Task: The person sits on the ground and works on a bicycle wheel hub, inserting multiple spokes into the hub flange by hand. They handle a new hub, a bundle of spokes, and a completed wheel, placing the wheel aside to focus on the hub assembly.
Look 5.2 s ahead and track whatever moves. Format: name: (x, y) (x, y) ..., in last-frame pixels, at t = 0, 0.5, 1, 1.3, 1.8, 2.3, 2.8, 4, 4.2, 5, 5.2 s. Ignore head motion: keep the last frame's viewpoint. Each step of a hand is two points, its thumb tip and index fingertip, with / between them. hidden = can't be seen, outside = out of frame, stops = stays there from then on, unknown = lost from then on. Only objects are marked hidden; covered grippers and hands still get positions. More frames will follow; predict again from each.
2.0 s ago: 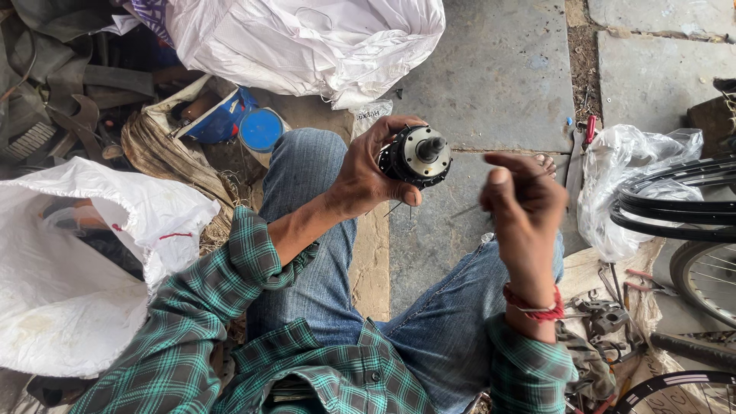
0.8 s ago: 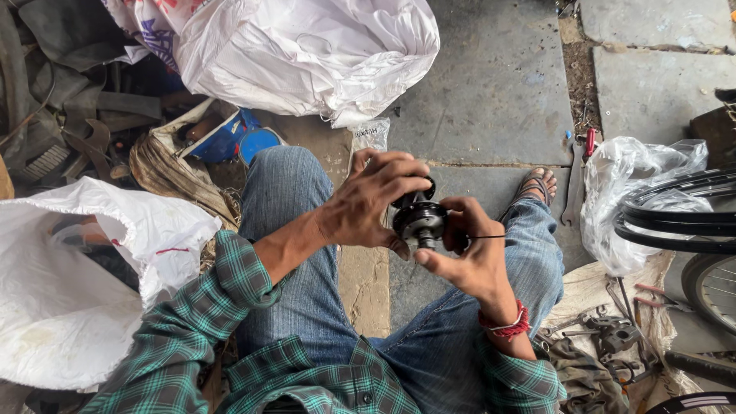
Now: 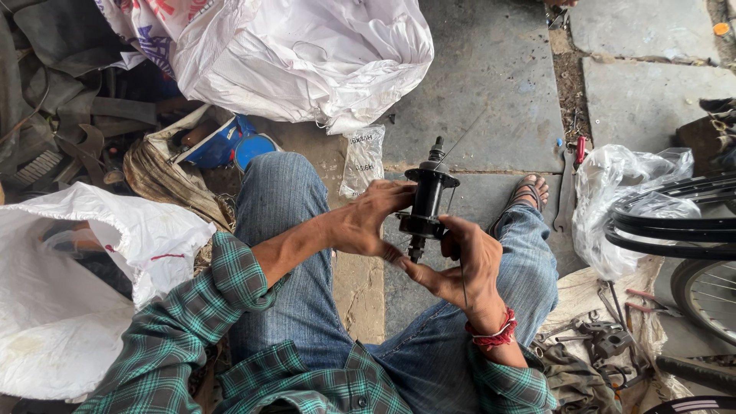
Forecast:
black bicycle wheel hub: (427, 200) (417, 196) (421, 211) (411, 190) (427, 187) (424, 187) (422, 184) (383, 138) (382, 134) (381, 131) (386, 138)
bundle of black spokes: hidden hidden hidden hidden hidden hidden hidden (497, 357) (500, 356) (527, 399) outside
single black spoke: (462, 276) (454, 282) (460, 196) (487, 193) (507, 173) (540, 139) (464, 150) hidden hidden hidden hidden
left hand: (403, 272)/(430, 207) (400, 279)/(434, 216) (407, 266)/(424, 203) (410, 235)/(413, 182) (409, 182)/(416, 170) (408, 182)/(412, 173) (410, 181)/(417, 164) (382, 182)/(387, 141) (380, 182)/(382, 139) (379, 181)/(383, 137) (394, 185)/(397, 140)
right hand: (401, 260)/(442, 216) (404, 263)/(434, 216) (463, 172)/(463, 150) (495, 213)/(502, 188) (581, 220)/(646, 178) (502, 143)/(546, 114) (450, 162)/(474, 121) (485, 372)/(493, 380) (491, 373)/(499, 376) (508, 397)/(506, 392) outside/(609, 412)

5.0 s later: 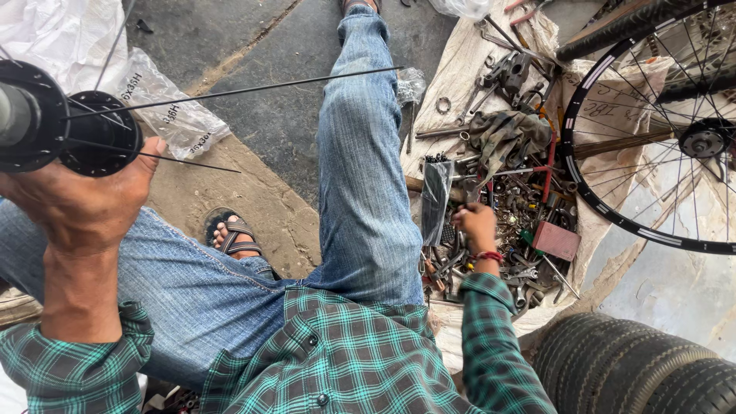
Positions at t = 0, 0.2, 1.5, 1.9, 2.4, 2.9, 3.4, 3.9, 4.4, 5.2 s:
black bicycle wheel hub: (48, 122) (44, 129) (108, 144) (111, 140) (98, 135) (102, 133) (104, 134) (126, 154) (124, 162) (129, 162)
bundle of black spokes: (474, 195) (532, 169) (183, 18) (198, 62) (176, 53) (188, 52) (204, 146) (133, 34) (96, 27) outside
left hand: (145, 164)/(34, 132) (151, 156)/(31, 125) (120, 168)/(64, 142) (117, 169)/(71, 147) (112, 164)/(63, 147) (110, 164)/(77, 146) (123, 162)/(73, 146) (143, 170)/(77, 158) (152, 180)/(75, 162) (141, 174)/(91, 155)
right hand: (461, 208)/(457, 205) (509, 167)/(513, 160) (171, 145)/(152, 129) (144, 142)/(135, 128) (130, 139)/(127, 122) (139, 140)/(139, 123) (188, 169)/(184, 165) (63, 38)/(79, 3) (32, 75)/(32, 49) outside

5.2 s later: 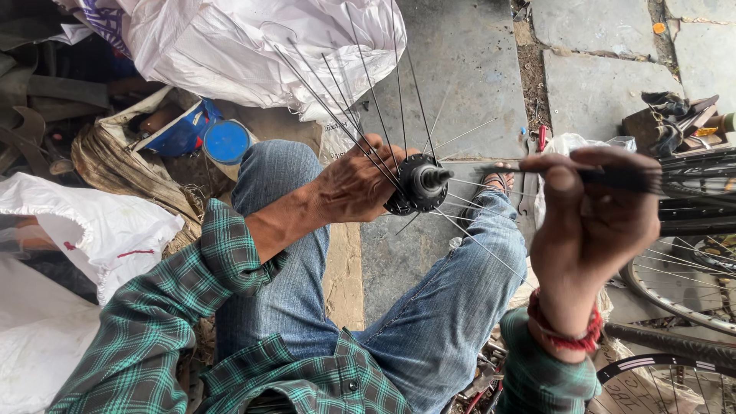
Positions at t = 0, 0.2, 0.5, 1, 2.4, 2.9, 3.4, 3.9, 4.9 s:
black bicycle wheel hub: (417, 184) (416, 177) (418, 183) (415, 180) (420, 175) (412, 164) (415, 165) stops
bundle of black spokes: (598, 175) (597, 189) (585, 167) (609, 131) (561, 120) (593, 175) (562, 165) (540, 160) (529, 157)
left hand: (404, 190)/(416, 168) (402, 181)/(414, 162) (402, 182)/(414, 168) (402, 186)/(412, 161) (394, 174)/(414, 155) (402, 185)/(404, 150) (399, 181)/(405, 144) (400, 179)/(406, 147) (393, 172)/(411, 151)
right hand: (559, 165)/(579, 150) (544, 182)/(560, 178) (494, 148)/(504, 150) (510, 138)/(514, 138) (474, 162)/(488, 162) (503, 166)/(506, 171) (472, 168)/(477, 167) (463, 172)/(473, 172) (466, 173)/(470, 174)

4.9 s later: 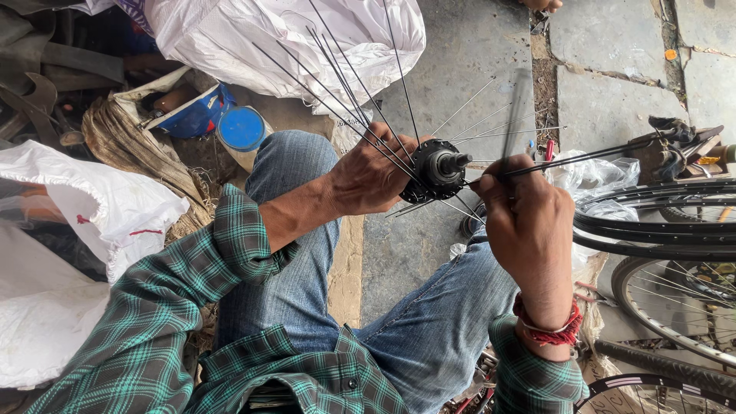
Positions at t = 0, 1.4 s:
left hand: (409, 171)/(431, 150) (418, 183)/(426, 146)
right hand: (487, 175)/(491, 177) (534, 165)/(529, 169)

